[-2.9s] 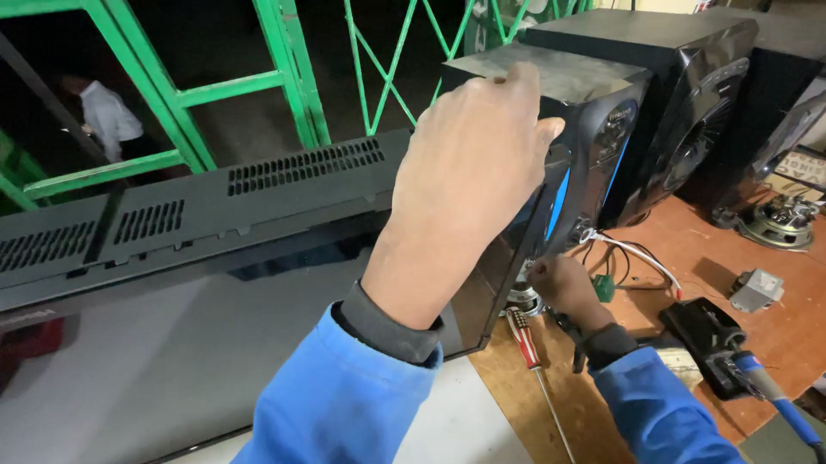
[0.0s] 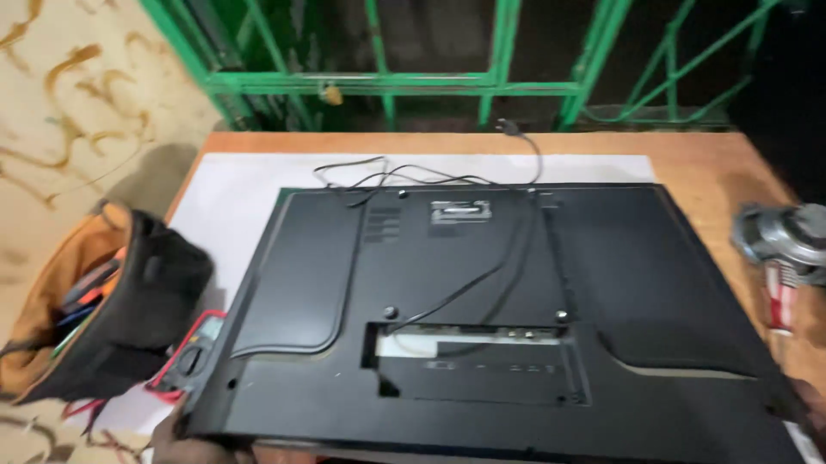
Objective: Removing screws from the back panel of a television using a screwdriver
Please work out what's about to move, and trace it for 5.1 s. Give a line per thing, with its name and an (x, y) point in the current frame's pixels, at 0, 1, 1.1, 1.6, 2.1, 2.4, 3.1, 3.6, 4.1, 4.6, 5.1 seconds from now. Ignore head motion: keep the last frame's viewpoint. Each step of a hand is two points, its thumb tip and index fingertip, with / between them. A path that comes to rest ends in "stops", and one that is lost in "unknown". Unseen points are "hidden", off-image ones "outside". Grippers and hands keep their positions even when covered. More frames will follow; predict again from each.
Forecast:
black flat-screen television: hidden (486, 325) (475, 332) (449, 331) (449, 311) stops
screwdriver with stars-and-stripes handle: (779, 307) (779, 307) (779, 307) (779, 307) (779, 307) (779, 307) outside outside outside outside outside

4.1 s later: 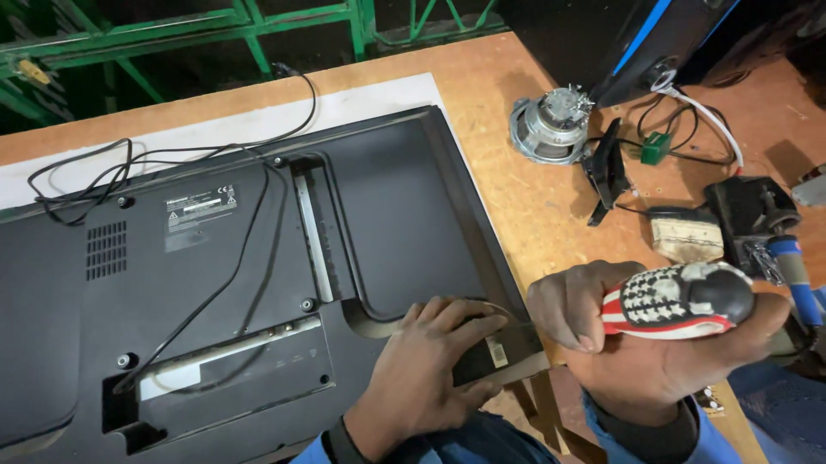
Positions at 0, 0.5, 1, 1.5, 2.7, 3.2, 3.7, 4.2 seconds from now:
screwdriver with stars-and-stripes handle: (658, 304) (591, 306) (531, 306) (552, 350) (536, 326) (511, 299) (537, 307) (520, 281)
left hand: (498, 386)/(507, 319) (501, 364)/(501, 321) (479, 338)/(489, 329) (486, 341)/(487, 339) (489, 327)/(492, 327) (470, 337)/(483, 323) (475, 344)/(473, 341) (473, 329)/(465, 332)
right hand: (766, 310)/(580, 329) (685, 302)/(545, 345) (597, 317)/(484, 319) (575, 307)/(512, 366) (487, 391)/(490, 285) (429, 336)/(466, 288) (462, 344)/(483, 286) (457, 332)/(476, 282)

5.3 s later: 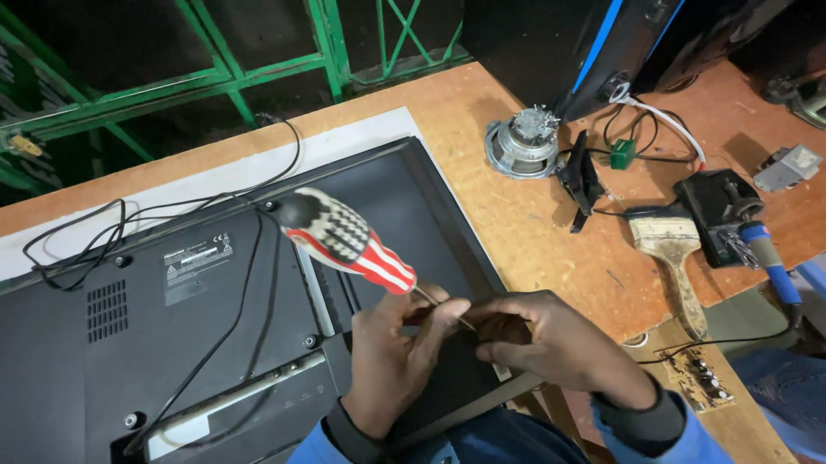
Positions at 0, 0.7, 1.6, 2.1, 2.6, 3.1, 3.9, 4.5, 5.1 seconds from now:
screwdriver with stars-and-stripes handle: (361, 251) (313, 259) (319, 267) (324, 269) (324, 268) (334, 252) (621, 249) (577, 287) (572, 297)
left hand: (462, 308)/(445, 306) (432, 283)/(422, 287) (433, 279)/(425, 286) (436, 280)/(427, 287) (439, 282)/(429, 289) (436, 272)/(436, 287) (567, 321)/(568, 294) (543, 337)/(546, 326) (546, 335)/(533, 339)
right hand: (478, 350)/(463, 325) (525, 163)/(516, 157) (519, 128)/(517, 132) (522, 109)/(523, 106) (520, 123)/(521, 124) (550, 66)/(550, 87) (672, 204)/(591, 229) (596, 248)/(554, 279) (587, 272)/(569, 265)

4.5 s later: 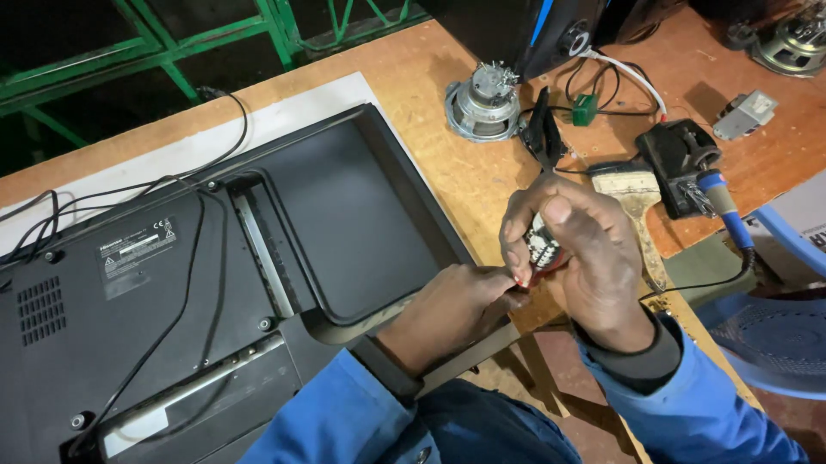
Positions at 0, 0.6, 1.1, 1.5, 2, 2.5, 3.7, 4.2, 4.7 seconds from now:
screwdriver with stars-and-stripes handle: (542, 247) (538, 258) (558, 276) (564, 256) (554, 233) (570, 265) stops
left hand: (513, 302)/(516, 290) (516, 299)/(504, 304) (534, 307)/(507, 311) (532, 305)/(526, 296) (537, 293)/(519, 287) (509, 318)/(537, 297) (508, 316)/(515, 308) (510, 315)/(527, 310) (509, 319)/(529, 309)
right hand: (551, 203)/(513, 240) (548, 230)/(529, 224) (602, 260)/(549, 243) (579, 278)/(536, 225) (523, 268)/(534, 217) (501, 285)/(522, 262) (493, 287)/(513, 268) (486, 292)/(509, 275) (494, 294)/(510, 277)

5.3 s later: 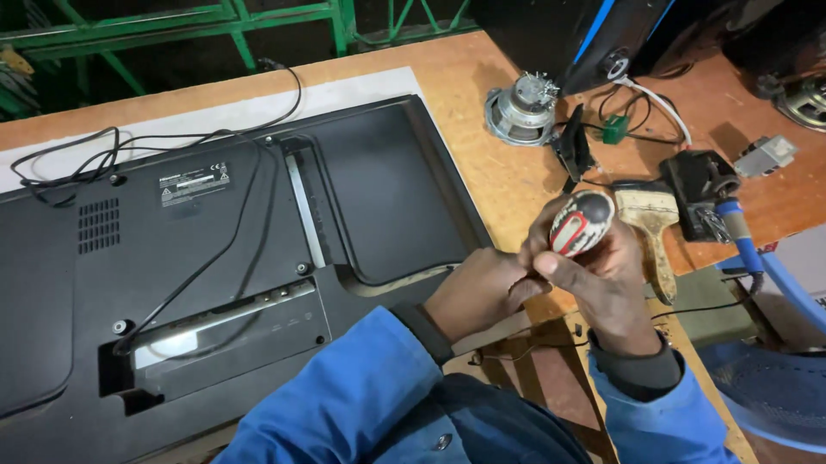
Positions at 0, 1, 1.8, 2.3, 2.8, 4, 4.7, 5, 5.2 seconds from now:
screwdriver with stars-and-stripes handle: (577, 228) (415, 143) (304, 161) (213, 272) (250, 309) (266, 295) (267, 303) (263, 294) (274, 284)
left hand: (547, 288)/(530, 284) (470, 183)/(466, 181) (364, 226)/(356, 223) (267, 319)/(263, 302) (274, 349)/(277, 339) (309, 335)/(308, 331) (308, 345)/(314, 328) (293, 355)/(310, 317) (309, 336)/(295, 326)
right hand: (538, 255)/(545, 232) (511, 179)/(503, 174) (525, 98)/(523, 86) (274, 283)/(260, 180) (112, 322)/(164, 293) (223, 330)/(228, 287) (199, 315)/(190, 340) (144, 389)/(184, 309) (143, 389)/(184, 316)

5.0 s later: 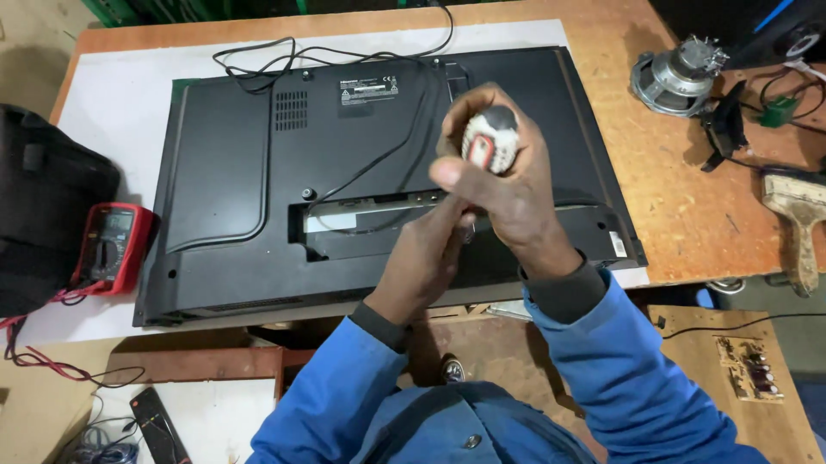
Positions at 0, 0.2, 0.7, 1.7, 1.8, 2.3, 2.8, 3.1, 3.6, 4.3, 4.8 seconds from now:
screwdriver with stars-and-stripes handle: (485, 146) (487, 145) (469, 165) (479, 156) (471, 156) (368, 109) outside outside outside outside (502, 59)
small dark screw: hidden hidden hidden hidden hidden (458, 207) (510, 141) hidden hidden hidden hidden
left hand: (472, 218)/(478, 199) (474, 214)/(460, 205) (461, 226)/(467, 207) (468, 225)/(466, 199) (455, 221)/(446, 224) (443, 159)/(428, 161) (501, 61)/(489, 62) (599, 34)/(581, 42) (600, 41)/(582, 52) (605, 55)/(586, 62) (459, 112)/(460, 97)
right hand: (442, 167)/(452, 129) (422, 178)/(450, 135) (415, 193)/(437, 158) (413, 188)/(441, 167) (413, 189)/(437, 163) (452, 212)/(441, 176) (513, 146)/(519, 134) (653, 77)/(655, 74) (695, 58)/(681, 52) (688, 63)/(681, 54) (490, 98)/(481, 11)

